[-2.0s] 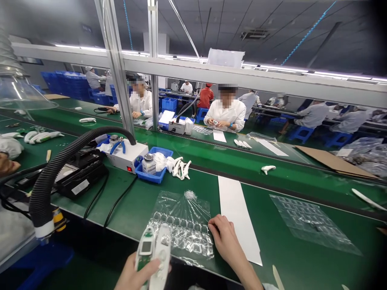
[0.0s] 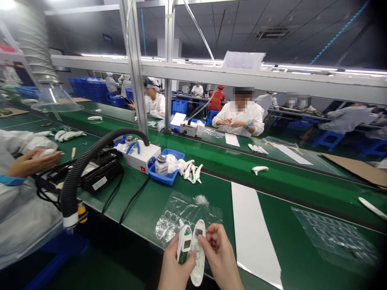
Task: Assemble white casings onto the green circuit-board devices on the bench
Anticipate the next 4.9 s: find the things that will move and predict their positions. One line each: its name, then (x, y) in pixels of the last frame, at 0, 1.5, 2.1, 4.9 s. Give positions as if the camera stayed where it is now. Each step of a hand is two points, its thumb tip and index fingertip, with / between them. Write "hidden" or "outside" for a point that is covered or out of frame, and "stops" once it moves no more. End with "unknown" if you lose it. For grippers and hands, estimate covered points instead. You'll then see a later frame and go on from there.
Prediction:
white device body with green circuit board: (184, 244) hidden (88, 278) (214, 246)
white front casing with buttons: (198, 252) (82, 253) (115, 274) (219, 250)
right hand: (198, 236)/(203, 238) (85, 233)/(79, 257) (120, 261)/(107, 271) (269, 221)/(264, 222)

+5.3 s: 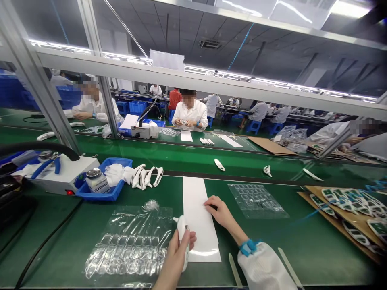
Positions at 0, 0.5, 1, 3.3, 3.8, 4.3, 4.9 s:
white device body with green circuit board: (181, 241) (181, 238) (178, 235) (181, 159) (188, 155) stops
white front casing with buttons: (186, 242) (185, 238) (179, 234) (181, 158) (188, 155) stops
white device body with green circuit board: (267, 170) (267, 170) (267, 170) (267, 170) (217, 150) (166, 170) (112, 281)
white front casing with buttons: (220, 164) (220, 164) (220, 164) (220, 164) (213, 152) (173, 191) outside
left hand: (190, 227)/(189, 228) (186, 228)/(184, 227) (174, 222)/(191, 242) unknown
right hand: (206, 205)/(204, 207) (196, 206)/(195, 208) (192, 214)/(195, 219) (186, 163)/(189, 162) (220, 165)/(223, 164) (188, 193)/(188, 196) (145, 266)/(152, 273)

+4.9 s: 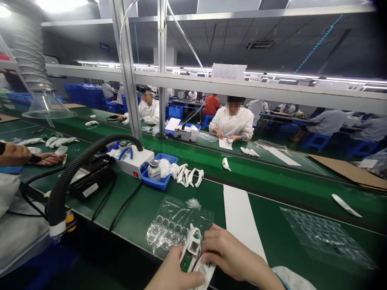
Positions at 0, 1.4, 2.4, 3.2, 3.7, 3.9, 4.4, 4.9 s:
white device body with green circuit board: (191, 251) (116, 251) (167, 246) (166, 247) (56, 279) outside outside (28, 278)
white front casing with buttons: (206, 272) (125, 258) (179, 257) (176, 257) (55, 272) outside outside outside
left hand: (201, 276)/(196, 257) (154, 251)/(155, 254) (182, 255)/(181, 251) (181, 259)/(180, 254) (74, 262)/(94, 268) (20, 276)/(45, 274) (35, 267)/(62, 264) (45, 258)/(69, 259)
right hand: (203, 253)/(208, 262) (196, 212)/(196, 216) (203, 236)/(206, 247) (187, 242)/(194, 247) (102, 251)/(102, 257) (56, 245)/(50, 271) (65, 244)/(62, 269) (84, 249)/(76, 276)

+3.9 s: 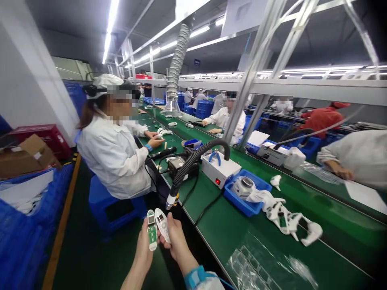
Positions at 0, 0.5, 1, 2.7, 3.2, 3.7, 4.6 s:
white device body with green circuit board: (152, 230) (163, 233) (166, 226) (203, 268) outside outside outside
white front casing with buttons: (163, 226) (172, 228) (183, 243) (209, 274) outside outside outside
left hand: (151, 217)/(158, 225) (157, 216)/(165, 225) (161, 214)/(170, 225) outside/(247, 283) unknown
right hand: (170, 211)/(162, 226) (173, 213)/(167, 230) (186, 228)/(176, 246) outside/(233, 285) unknown

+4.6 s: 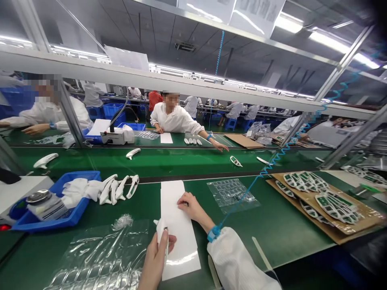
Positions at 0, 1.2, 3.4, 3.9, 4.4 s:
white device body with green circuit board: (161, 238) (165, 252) (167, 159) stops
white front casing with buttons: (165, 239) (167, 252) (167, 159) stops
white device body with green circuit board: (132, 186) (132, 186) (132, 186) (132, 188) (115, 215)
left hand: (168, 228)/(173, 234) (150, 234)/(166, 255) unknown
right hand: (179, 205)/(177, 206) (162, 242)/(166, 246) (169, 167)/(170, 166) (136, 186)/(139, 188) (119, 228)/(122, 227)

